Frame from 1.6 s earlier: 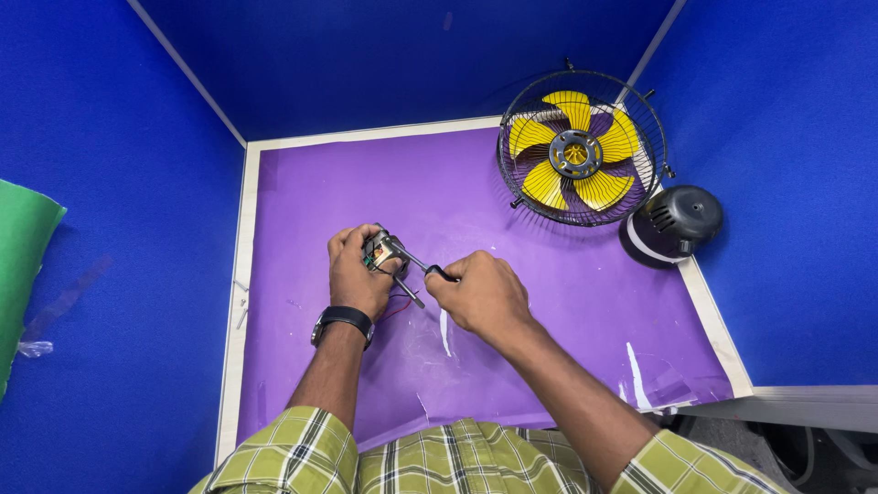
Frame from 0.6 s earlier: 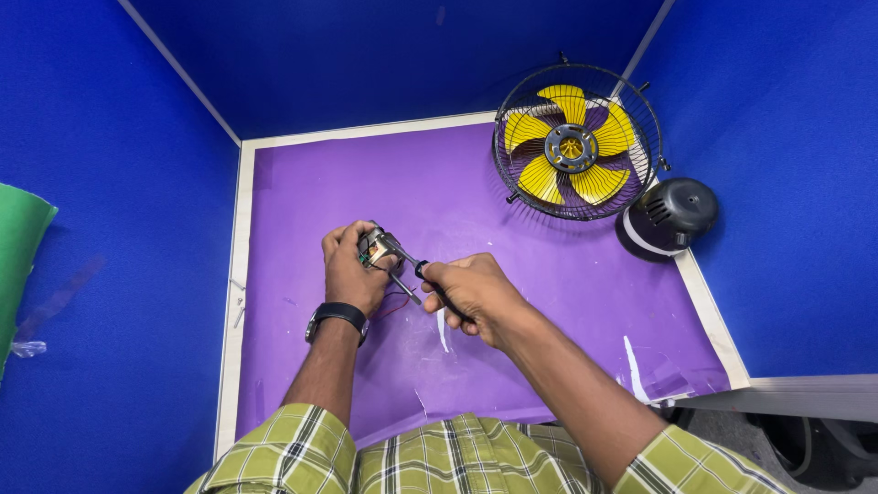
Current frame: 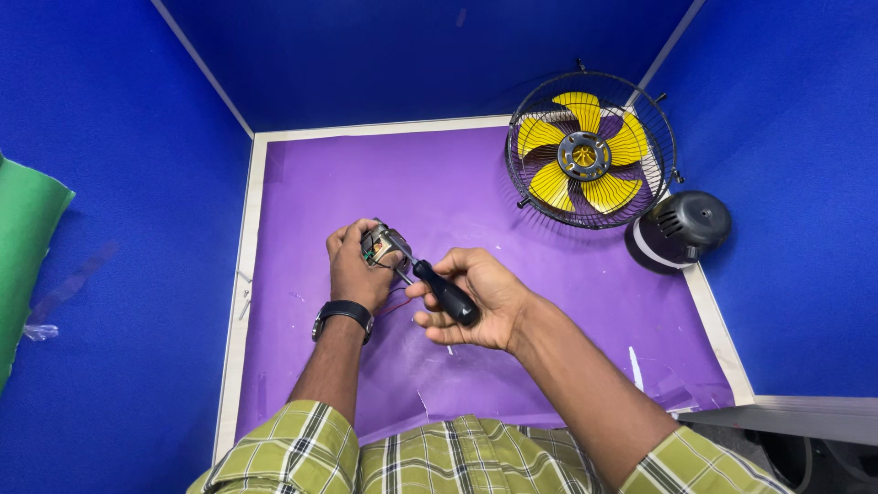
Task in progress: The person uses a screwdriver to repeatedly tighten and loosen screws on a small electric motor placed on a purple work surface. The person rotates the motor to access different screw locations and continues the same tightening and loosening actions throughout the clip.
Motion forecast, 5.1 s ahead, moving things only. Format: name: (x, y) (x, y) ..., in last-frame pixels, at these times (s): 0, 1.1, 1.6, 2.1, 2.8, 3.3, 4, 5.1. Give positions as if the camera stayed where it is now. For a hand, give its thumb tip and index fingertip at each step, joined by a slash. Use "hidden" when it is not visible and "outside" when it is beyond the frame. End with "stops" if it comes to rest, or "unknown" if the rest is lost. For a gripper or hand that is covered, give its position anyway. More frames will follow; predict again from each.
left hand: (398, 259)/(376, 228) (398, 261)/(376, 230) (396, 259)/(371, 229) (398, 256)/(375, 222) (393, 256)/(368, 226) (394, 259)/(367, 228) (393, 258)/(360, 220) (396, 259)/(371, 226)
right hand: (436, 263)/(414, 290) (439, 261)/(432, 294) (432, 269)/(432, 288) (426, 267)/(441, 300) (419, 268)/(424, 294) (416, 274)/(439, 292) (427, 272)/(435, 285) (429, 270)/(441, 303)

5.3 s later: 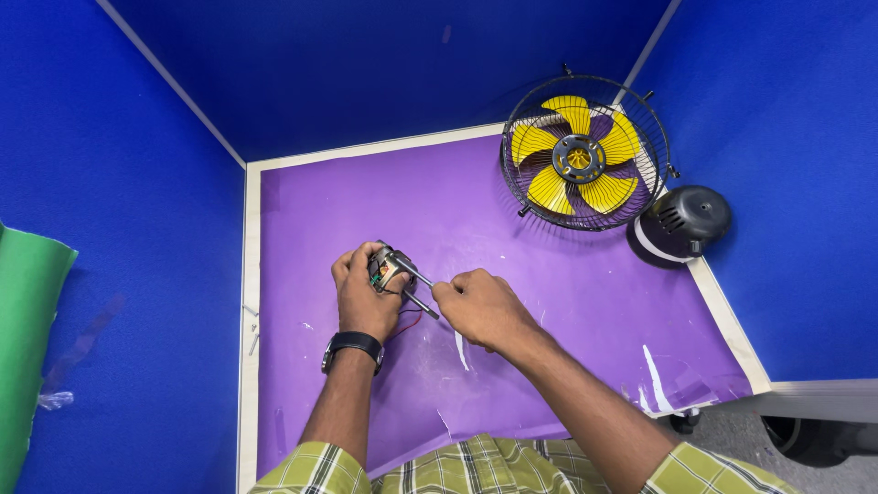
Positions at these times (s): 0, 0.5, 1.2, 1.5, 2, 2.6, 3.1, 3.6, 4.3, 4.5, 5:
right hand: (441, 289)/(457, 321) (433, 301)/(444, 307) (440, 293)/(463, 303) (444, 272)/(438, 295) (439, 287)/(455, 301) (433, 285)/(455, 317) (437, 295)/(456, 322) (450, 302)/(457, 306) (447, 288)/(450, 292) (446, 288)/(456, 305) (448, 276)/(437, 305)

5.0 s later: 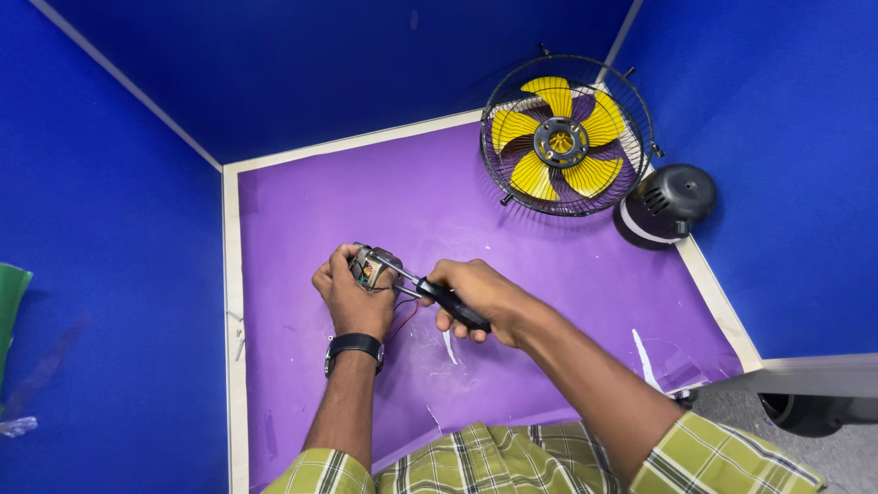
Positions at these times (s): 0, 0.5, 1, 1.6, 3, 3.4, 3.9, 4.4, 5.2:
right hand: (436, 276)/(427, 306) (418, 292)/(433, 303) (423, 284)/(426, 313) (427, 298)/(448, 285) (432, 287)/(428, 312) (418, 293)/(420, 319) (416, 308)/(442, 306) (423, 279)/(414, 310) (435, 262)/(435, 306)

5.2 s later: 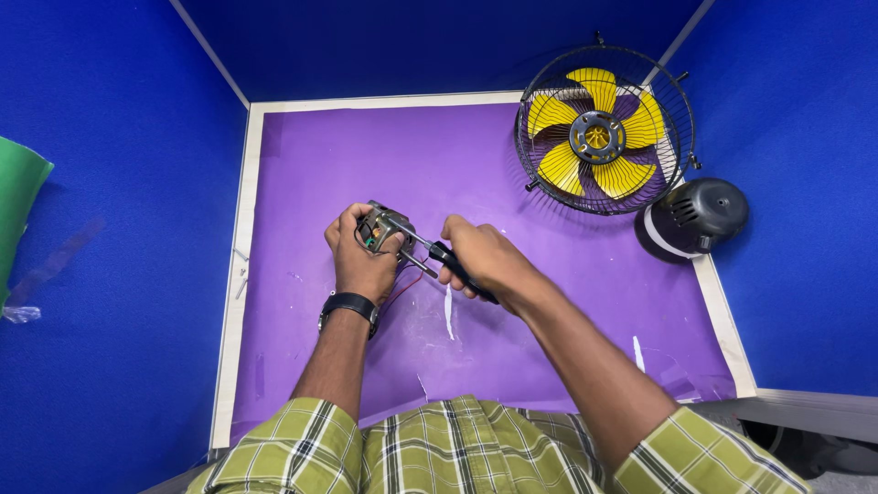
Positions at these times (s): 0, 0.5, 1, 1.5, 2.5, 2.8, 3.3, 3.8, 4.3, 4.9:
black-handled screwdriver: (443, 255) (437, 257) (439, 261) (440, 259) (426, 245) (447, 247) (434, 247) (441, 256) (445, 251) (439, 246)
left hand: (400, 241)/(369, 210) (401, 237)/(371, 208) (403, 242)/(376, 208) (399, 239)/(372, 207) (400, 240)/(369, 207) (401, 240)/(370, 208) (400, 241)/(371, 208) (402, 238)/(373, 207) (404, 238)/(374, 201) (426, 222)/(408, 250)
right hand: (449, 225)/(441, 270) (437, 244)/(423, 270) (427, 270)/(450, 266) (443, 247)/(422, 274) (435, 250)/(457, 280) (464, 239)/(435, 257) (433, 257)/(442, 271) (453, 245)/(428, 269) (455, 275)/(462, 259) (451, 268)/(454, 247)

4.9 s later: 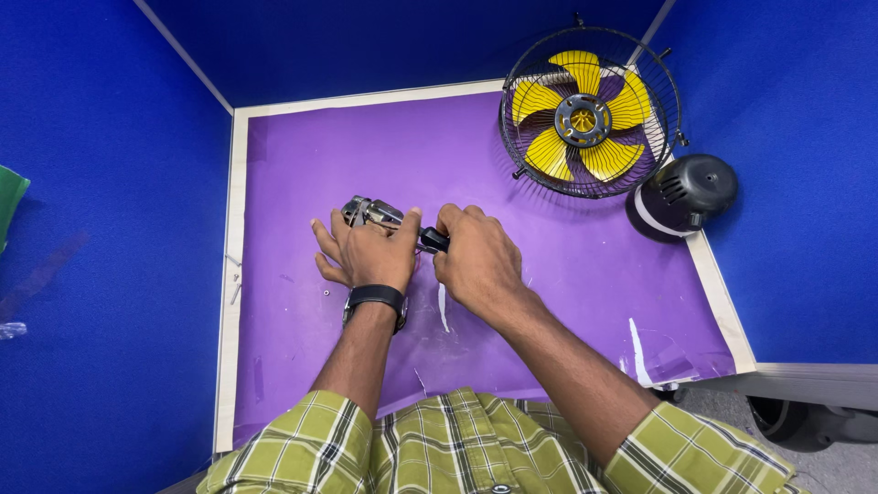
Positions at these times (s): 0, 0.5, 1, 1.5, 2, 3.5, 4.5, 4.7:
black-handled screwdriver: (431, 239) (425, 252) (425, 242) (424, 242) (420, 250) (420, 241) (416, 250) (415, 247)
left hand: (418, 215)/(402, 244) (396, 222)/(393, 241) (361, 218)/(338, 212) (358, 210)/(325, 203) (351, 209)/(343, 197) stops
right hand: (444, 260)/(447, 239) (434, 240)/(426, 272) (422, 264)/(441, 259) (442, 261)/(434, 257) (442, 253)/(437, 262) (427, 227)/(404, 253) (424, 235)/(409, 258) (410, 231)/(406, 251)

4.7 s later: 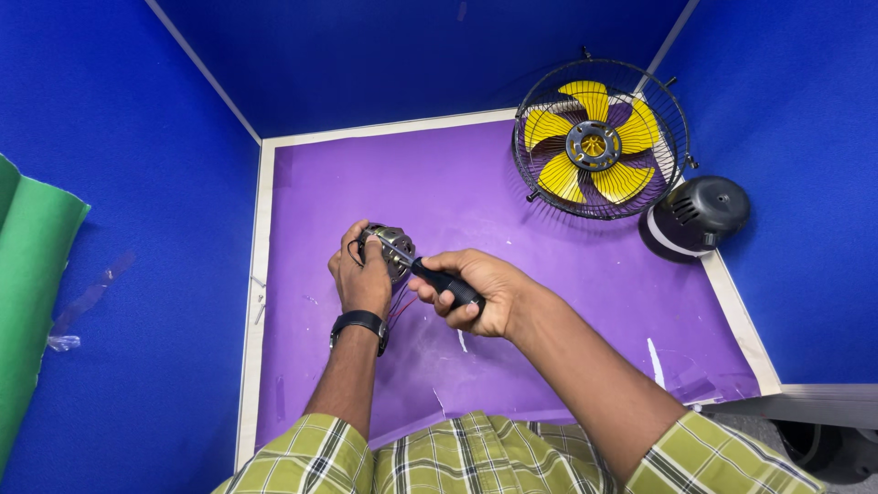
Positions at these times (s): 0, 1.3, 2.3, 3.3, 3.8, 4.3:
right hand: (424, 259)/(421, 278) (430, 266)/(425, 287) (436, 254)/(428, 269) (444, 257)/(424, 277) (416, 285)/(428, 278) (426, 263)/(456, 287)

